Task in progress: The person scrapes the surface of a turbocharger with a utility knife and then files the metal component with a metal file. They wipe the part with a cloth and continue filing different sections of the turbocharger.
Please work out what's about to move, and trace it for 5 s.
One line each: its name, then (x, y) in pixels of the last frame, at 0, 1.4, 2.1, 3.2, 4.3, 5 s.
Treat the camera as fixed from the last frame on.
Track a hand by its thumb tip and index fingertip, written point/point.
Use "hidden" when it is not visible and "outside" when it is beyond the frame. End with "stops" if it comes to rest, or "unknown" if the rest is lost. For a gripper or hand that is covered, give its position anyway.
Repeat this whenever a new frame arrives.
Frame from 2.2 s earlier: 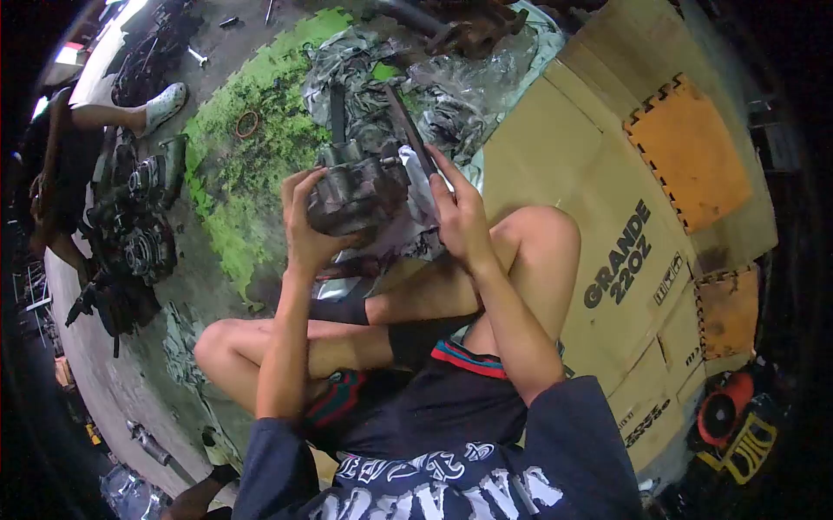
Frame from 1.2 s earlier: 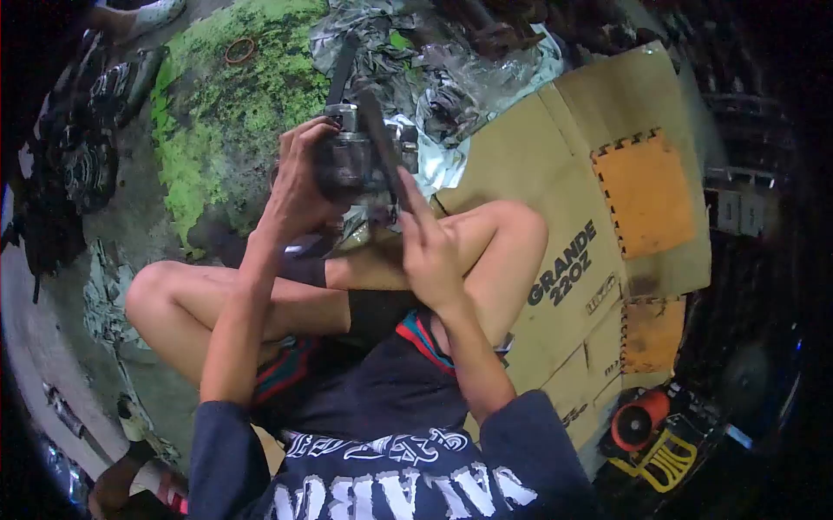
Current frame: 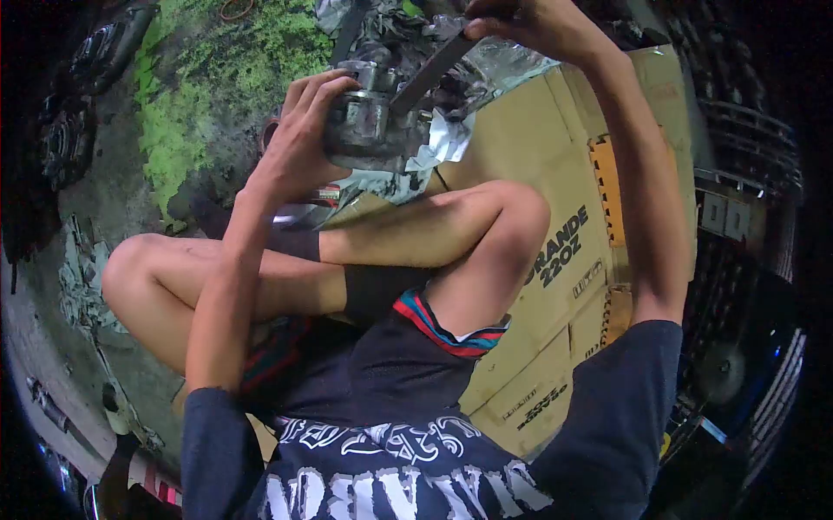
grey metal turbocharger: (367, 123) (362, 137) (353, 149) (357, 137) (348, 130) (353, 120)
long flat metal file: (436, 68) (459, 40) (379, 156) (375, 167) (364, 148) (366, 240)
left hand: (350, 156)/(357, 81) (348, 169)/(344, 92) (342, 171)/(323, 102) (348, 174)/(323, 88) (349, 179)/(315, 85) (336, 168)/(332, 80)
right hand: (476, 31)/(478, 20) (515, 33)/(510, 20) (465, 224)/(436, 178) (452, 220)/(409, 177) (469, 203)/(419, 161) (430, 271)/(431, 242)

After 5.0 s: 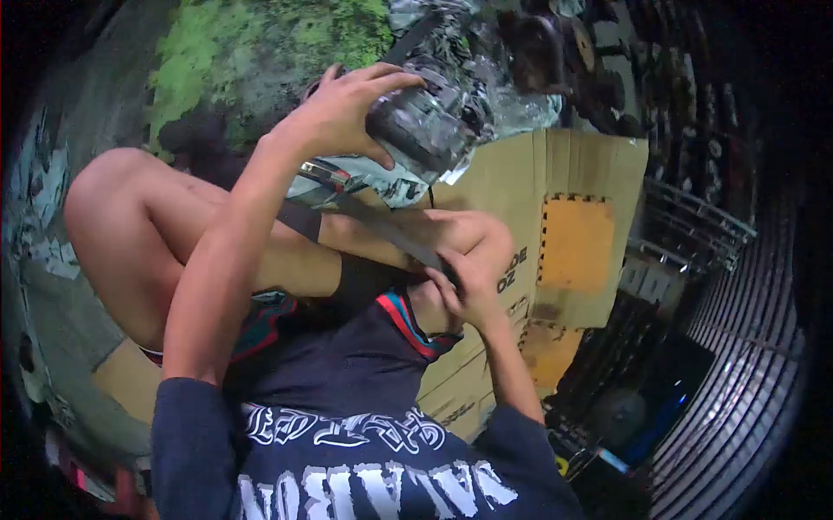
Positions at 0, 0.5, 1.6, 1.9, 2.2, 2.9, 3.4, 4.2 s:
long flat metal file: (393, 234) hidden (355, 155) stops
red and black utility knife: (320, 174) (312, 166) (526, 184) (518, 170) (513, 174) (504, 183) (505, 170) (505, 183)
left hand: (378, 158)/(417, 81) (376, 157)/(422, 81) (389, 161)/(431, 81) (392, 161)/(435, 82) stops
right hand: (427, 274)/(436, 250) (320, 188)/(323, 164) (495, 213)/(501, 171) (486, 194)/(486, 154) (478, 200)/(482, 158) (468, 208)/(474, 162) (472, 202)/(486, 148) (484, 211)/(480, 161)

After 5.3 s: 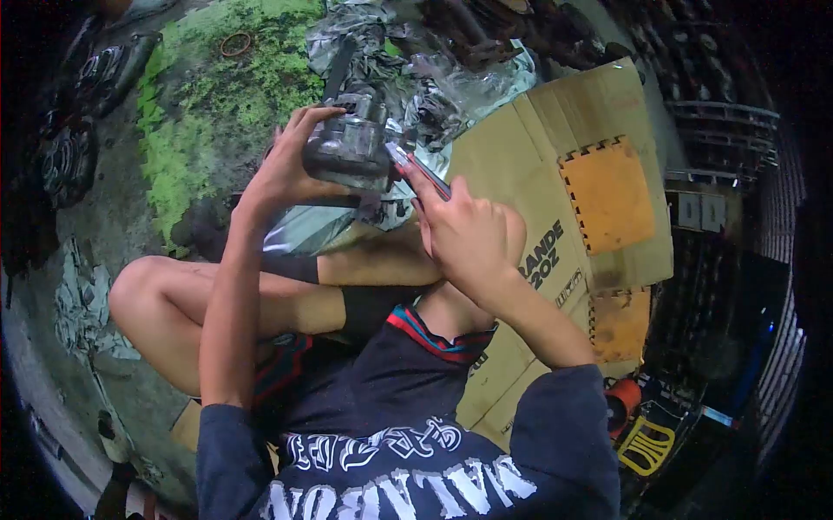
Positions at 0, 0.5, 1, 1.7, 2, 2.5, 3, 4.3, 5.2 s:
grey metal turbocharger: (348, 143) (348, 142) (349, 143) (349, 141) (349, 142) (347, 140) (348, 142) (349, 136) (367, 144)
red and black utility knife: (424, 173) (425, 170) (426, 163) (424, 175) (424, 175) (424, 168) (418, 169) (421, 165) (438, 190)
right hand: (432, 209)/(409, 159) (434, 205)/(412, 154) (433, 210)/(407, 158) (422, 207)/(405, 166) (416, 206)/(404, 163) (419, 202)/(411, 158) (424, 206)/(424, 155) (429, 194)/(426, 150) (419, 225)/(423, 157)

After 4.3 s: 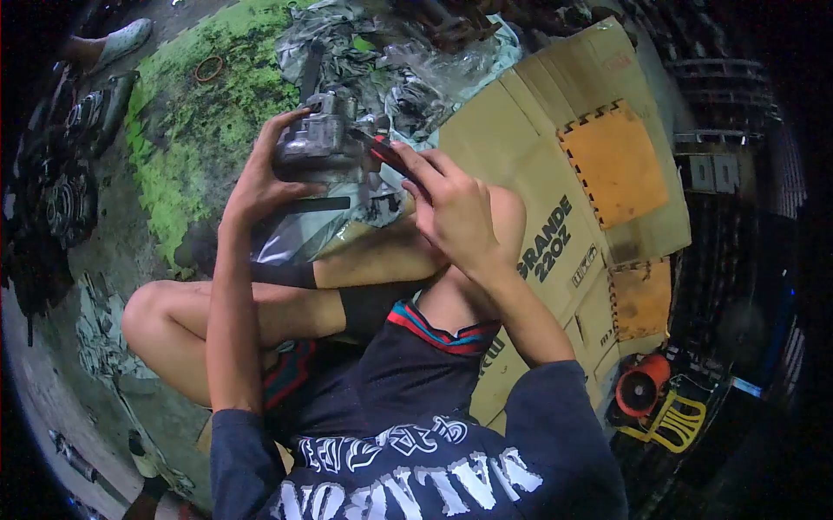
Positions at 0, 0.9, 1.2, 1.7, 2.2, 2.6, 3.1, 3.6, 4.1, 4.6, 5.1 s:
grey metal turbocharger: (320, 140) (337, 145) (330, 142) (338, 138) (329, 143) stops
red and black utility knife: (392, 159) (409, 182) hidden hidden hidden hidden hidden hidden hidden (411, 141) (412, 156)
left hand: (322, 193)/(306, 113) (330, 195)/(310, 112) (336, 205)/(313, 115) (343, 201)/(317, 113) (339, 208)/(305, 114) (338, 204)/(305, 113) (340, 203)/(306, 111) (339, 200)/(304, 109) stops
right hand: (406, 187)/(393, 142) (395, 220)/(390, 150) (326, 180)/(313, 144) (320, 175)/(310, 145) (315, 169)/(306, 142) (322, 166)/(314, 143) (330, 159)/(322, 139) (340, 150)/(332, 135) (351, 146)/(342, 134) (370, 135)/(360, 128) (420, 119)/(405, 114)

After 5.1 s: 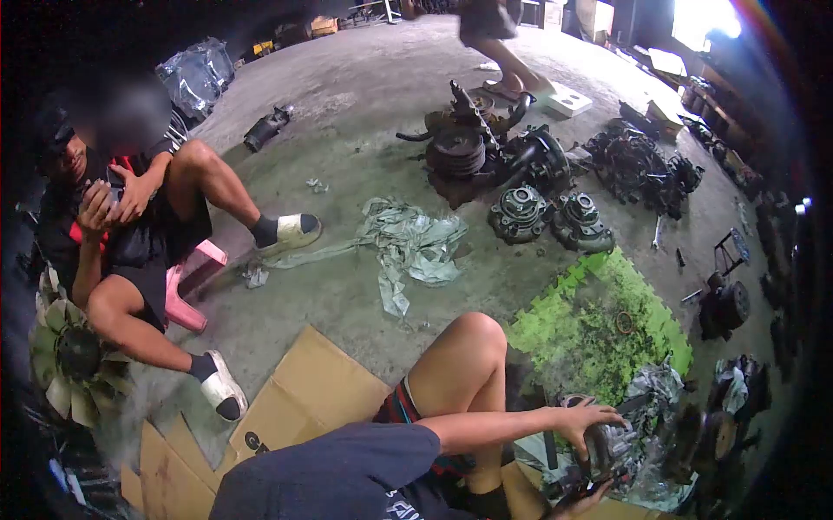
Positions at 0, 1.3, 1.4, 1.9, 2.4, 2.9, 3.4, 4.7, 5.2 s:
red and black utility knife: (590, 491) (590, 488) (590, 488) (591, 488) (603, 483) (618, 476) (617, 483) (587, 490) (592, 490)
right hand: (619, 484)/(617, 473) (605, 484)/(600, 472) (605, 484)/(601, 472) (604, 480)/(602, 470) (598, 484)/(596, 474) (611, 475)/(609, 468) (607, 482)/(622, 482) (577, 494)/(603, 479) (584, 491)/(609, 476)

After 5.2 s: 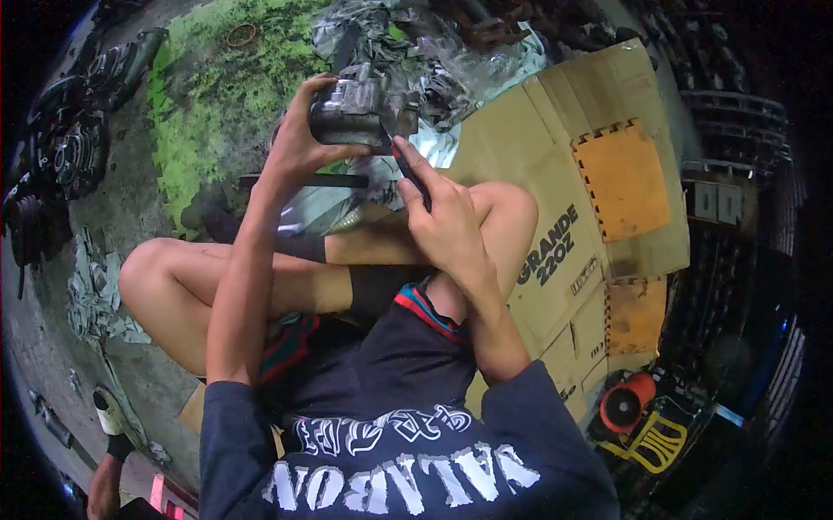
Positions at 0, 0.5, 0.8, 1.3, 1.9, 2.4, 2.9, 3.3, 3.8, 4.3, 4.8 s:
red and black utility knife: (409, 170) (411, 169) (413, 167) (412, 173) (387, 198) (374, 191) (393, 180) (398, 173) (397, 172) (386, 168) (397, 170)
left hand: (365, 149)/(334, 79) (363, 146)/(334, 78) (363, 147)/(335, 76) (364, 146)/(335, 77) (360, 147)/(335, 75) (355, 150)/(344, 75) (360, 154)/(349, 78) stops
right hand: (402, 183)/(402, 136) (406, 183)/(403, 137) (406, 178)/(404, 133) (403, 183)/(402, 140) (383, 196)/(385, 182) (382, 170)/(367, 167) (389, 184)/(400, 143) (396, 178)/(402, 142) (396, 174)/(404, 137) (388, 174)/(397, 138) (396, 172)/(405, 136)

